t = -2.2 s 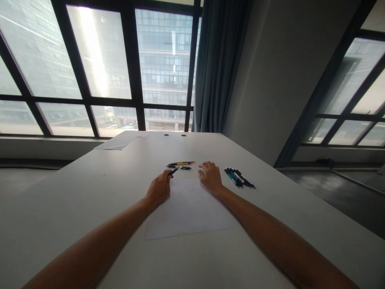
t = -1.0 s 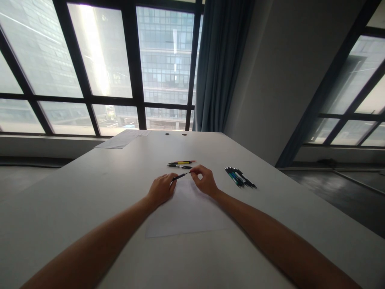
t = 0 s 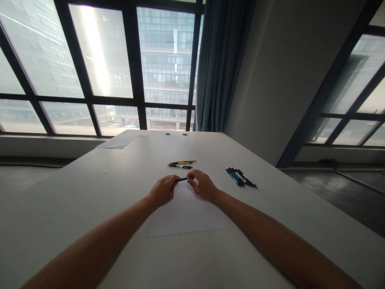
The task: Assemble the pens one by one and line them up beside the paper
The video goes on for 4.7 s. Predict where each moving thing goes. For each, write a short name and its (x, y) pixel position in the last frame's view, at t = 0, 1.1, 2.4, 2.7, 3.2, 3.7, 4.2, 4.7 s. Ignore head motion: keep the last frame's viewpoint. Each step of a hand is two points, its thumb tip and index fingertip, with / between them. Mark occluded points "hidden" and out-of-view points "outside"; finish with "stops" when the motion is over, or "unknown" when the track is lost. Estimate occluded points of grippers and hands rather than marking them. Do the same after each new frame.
black pen: (181, 179) (182, 181) (197, 178) (197, 178) (197, 178) (196, 179) (195, 179) (207, 167)
right hand: (187, 179)/(187, 177) (188, 179)/(188, 180) (183, 187)/(192, 184) (184, 189)/(192, 188) (183, 189)/(191, 187) (181, 193)/(190, 186) (182, 189)/(190, 185) (198, 161)/(196, 166)

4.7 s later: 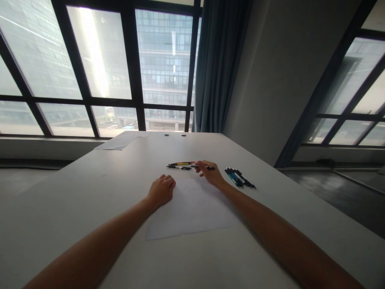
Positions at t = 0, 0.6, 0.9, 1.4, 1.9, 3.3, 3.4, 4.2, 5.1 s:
black pen: (206, 168) (204, 174) (205, 174) (206, 174) (187, 199) (190, 182) (206, 170) (251, 179) (250, 180)
left hand: (174, 184)/(175, 187) (173, 184)/(175, 187) (173, 184)/(174, 187) (173, 183)/(174, 187) (182, 188)/(184, 185) (179, 189)/(188, 183) (178, 187)/(185, 184) (178, 187)/(181, 190) (179, 188)/(182, 190)
right hand: (197, 161)/(195, 167) (194, 180)/(195, 181) (194, 179)/(195, 180) (193, 176)/(194, 178) (191, 177)/(189, 177) (192, 169)/(192, 168) (206, 161)/(205, 157) (244, 173)/(243, 172) (185, 171)/(187, 170)

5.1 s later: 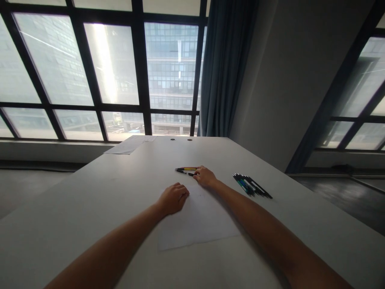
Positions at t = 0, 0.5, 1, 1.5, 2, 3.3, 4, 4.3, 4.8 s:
black pen with white label: (188, 173) (185, 180) (177, 180) (185, 185) (188, 186) stops
left hand: (187, 194)/(190, 197) (188, 190)/(186, 196) (176, 177)/(180, 179) (184, 186)/(187, 181) (185, 187)/(185, 185) (186, 191)/(187, 190) (186, 191)/(189, 190) (186, 190)/(187, 186) (185, 190)/(185, 187)
right hand: (192, 177)/(194, 175) (196, 183)/(194, 185) (189, 190)/(191, 185) (201, 176)/(195, 179) (193, 187)/(192, 187) (192, 188)/(194, 197) (193, 190)/(197, 193) (195, 188)/(191, 188) (195, 188)/(194, 192)

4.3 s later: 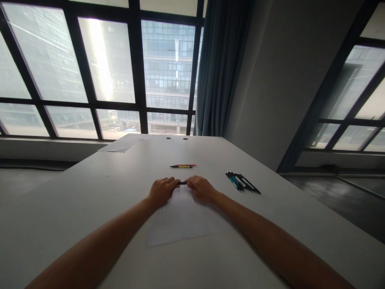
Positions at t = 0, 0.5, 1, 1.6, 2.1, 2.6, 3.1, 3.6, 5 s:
right hand: (188, 184)/(184, 185) (188, 184)/(187, 188) (184, 181)/(185, 182) (184, 184)/(185, 181) (187, 183)/(185, 183) (187, 183)/(186, 182) (191, 180)/(190, 179) (183, 186)/(181, 186) (197, 174)/(193, 173)

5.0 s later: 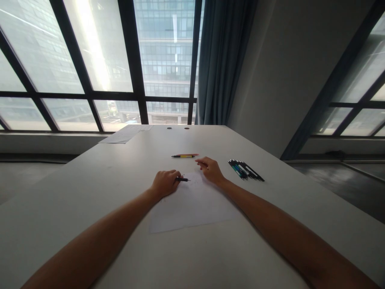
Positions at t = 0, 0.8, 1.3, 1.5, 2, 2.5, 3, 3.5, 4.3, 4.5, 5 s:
black pen with white label: (180, 179) (181, 179) (181, 179) (181, 179) (182, 180) (184, 179) (183, 178) (183, 178) (183, 178) (182, 178) (188, 170)
right hand: (200, 163)/(195, 162) (208, 166)/(203, 164) (188, 175)/(186, 175) (187, 175)/(185, 176) (187, 176)/(187, 176) (187, 174)/(186, 176) (189, 173)/(188, 174) (195, 166)/(193, 168) (201, 165)/(200, 166) (184, 181)/(186, 176) (196, 168)/(195, 168)

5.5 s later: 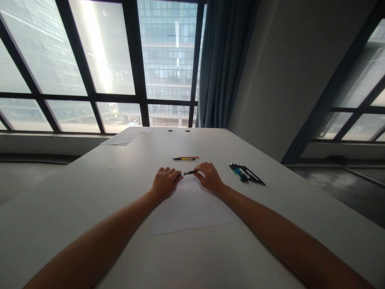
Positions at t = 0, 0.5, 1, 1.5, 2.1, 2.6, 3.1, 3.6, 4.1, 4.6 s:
black pen with white label: (189, 173) (186, 175) (179, 172) (175, 172) (173, 170) (172, 174) (173, 173) (176, 168) stops
left hand: (182, 176)/(180, 174) (185, 179)/(186, 173) (178, 174)/(179, 173) (176, 173)/(176, 172) (172, 174)/(174, 170) (163, 164)/(167, 165) (173, 174)/(172, 174) (171, 169)/(173, 169) stops
right hand: (194, 172)/(194, 172) (188, 177)/(188, 175) (202, 168)/(203, 169) (203, 174)/(203, 175) (206, 169)/(206, 170) (218, 159)/(216, 160) (201, 173)/(201, 174) (201, 166)/(200, 168) stops

